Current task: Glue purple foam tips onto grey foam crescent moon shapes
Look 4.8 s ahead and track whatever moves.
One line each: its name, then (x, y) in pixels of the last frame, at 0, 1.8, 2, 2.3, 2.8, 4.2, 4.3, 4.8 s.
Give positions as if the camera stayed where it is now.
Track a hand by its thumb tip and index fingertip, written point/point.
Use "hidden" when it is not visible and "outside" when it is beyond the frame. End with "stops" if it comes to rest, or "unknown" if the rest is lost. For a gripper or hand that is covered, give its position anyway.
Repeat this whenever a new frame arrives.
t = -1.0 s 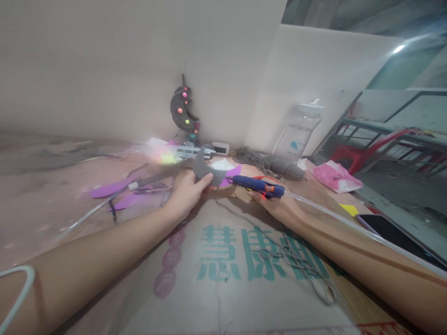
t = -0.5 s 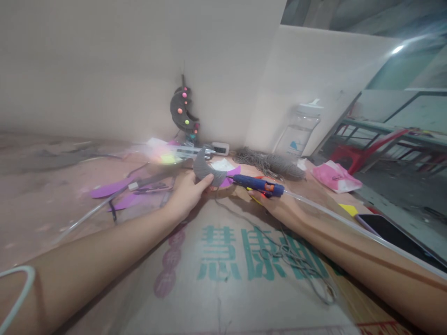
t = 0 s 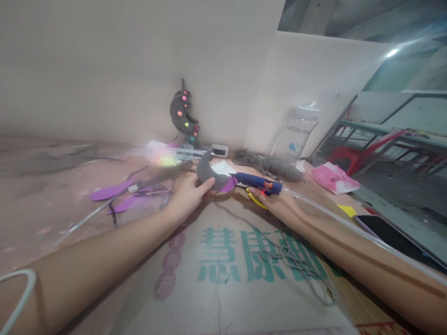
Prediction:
grey and purple crescent moon: (214, 179) (212, 172) (211, 173) (213, 174) (216, 174) (221, 183) (223, 185) (227, 190)
blue hot glue gun: (260, 183) (240, 158) stops
loose grey yarn strand: (292, 260) (284, 253) (281, 256) (281, 256) (281, 255) (277, 252) (275, 248) (274, 246)
left hand: (216, 178)/(217, 179) (213, 173)/(216, 174) (212, 174)/(210, 183) (214, 176)/(212, 185) (218, 179)/(214, 183) (226, 197)/(221, 185) (226, 200)/(223, 188) (232, 210)/(222, 191)
right hand: (251, 187)/(252, 188) (219, 193)/(214, 195) (219, 202)/(219, 211) (221, 195)/(219, 221) (225, 193)/(218, 191) (235, 194)/(237, 205) (241, 183)/(244, 197) (252, 187)/(255, 191)

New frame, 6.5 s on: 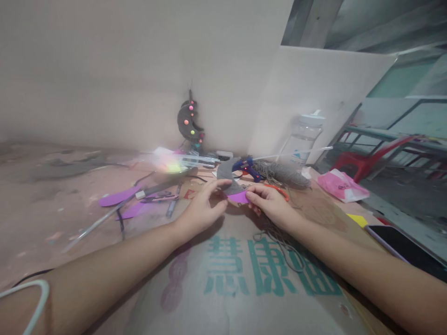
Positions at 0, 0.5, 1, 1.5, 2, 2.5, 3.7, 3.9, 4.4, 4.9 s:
left hand: (225, 201)/(231, 182) (228, 196)/(229, 186) (225, 195)/(230, 187) (226, 197)/(230, 188) (224, 196)/(230, 188) (228, 197)/(227, 185) (218, 186)/(223, 188) (221, 182)/(222, 195) (224, 186)/(227, 195) unknown
right hand: (244, 192)/(248, 200) (245, 192)/(244, 197) (247, 192)/(243, 195) (246, 192)/(246, 199) (246, 192)/(246, 200) (244, 194)/(244, 202) (249, 189)/(248, 197) (245, 192)/(245, 200) (246, 192)/(243, 181) (241, 200)/(241, 201)

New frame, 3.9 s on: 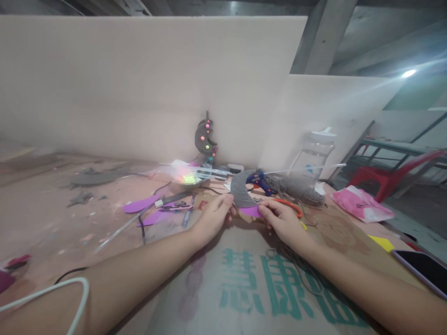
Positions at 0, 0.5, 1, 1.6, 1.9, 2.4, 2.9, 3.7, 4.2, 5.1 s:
grey and purple crescent moon: (242, 195) (241, 204) (239, 205) (241, 208) (243, 210) (249, 206) (250, 206) (250, 206) (252, 199) (249, 201)
loose grey yarn strand: (298, 265) (302, 267) (301, 266) (302, 269) (304, 273) stops
right hand: (258, 206)/(257, 214) (259, 207)/(255, 195) (254, 214)/(253, 215) (259, 205)/(250, 206) (249, 218)/(251, 222) (254, 210)/(259, 219) (251, 217)/(255, 219) (251, 216)/(257, 220) (256, 208)/(261, 216) (254, 211)/(259, 219)

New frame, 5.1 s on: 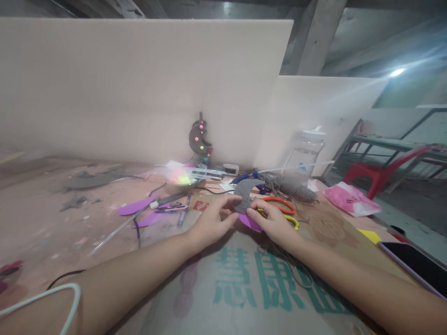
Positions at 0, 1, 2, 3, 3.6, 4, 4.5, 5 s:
grey and purple crescent moon: (242, 200) (239, 201) (229, 193) (233, 201) (227, 193) (228, 192) (224, 194) (225, 195)
left hand: (237, 214)/(241, 201) (234, 206)/(235, 199) (227, 195)/(226, 205) (230, 199)/(232, 206) (225, 194)/(223, 205) (229, 196)/(230, 199) (227, 195)/(224, 211) (228, 196)/(223, 208)
right hand: (248, 209)/(253, 217) (246, 210)/(248, 215) (249, 208)/(251, 211) (249, 209)/(248, 211) (258, 199)/(258, 200) (248, 212)/(251, 215) (246, 217)/(248, 212) (263, 191)/(263, 192)

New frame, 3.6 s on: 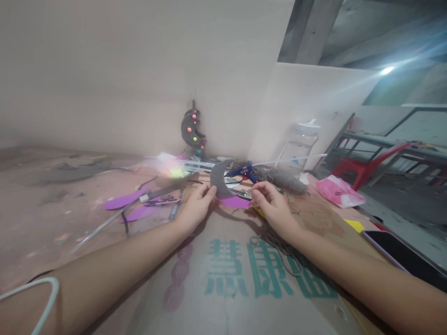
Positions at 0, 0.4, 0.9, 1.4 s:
loose grey yarn strand: (283, 250) (285, 256) (288, 261) (282, 249)
left hand: (218, 187)/(216, 198) (222, 189)/(223, 191) (220, 187)/(217, 204) (222, 188)/(216, 200)
right hand: (252, 191)/(251, 193) (241, 204)/(244, 207) (240, 210)/(242, 205) (256, 184)/(256, 184)

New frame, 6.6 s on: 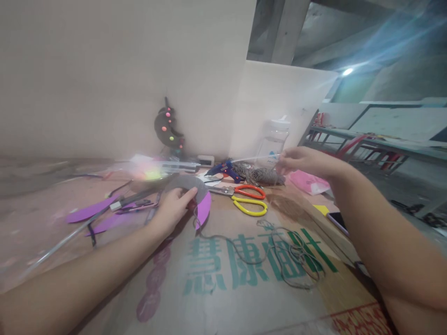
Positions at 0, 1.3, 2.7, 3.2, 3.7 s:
blue hot glue gun: (225, 169) (241, 162) hidden (238, 207) hidden
right hand: (279, 163)/(281, 170) (234, 172)/(231, 174) unknown

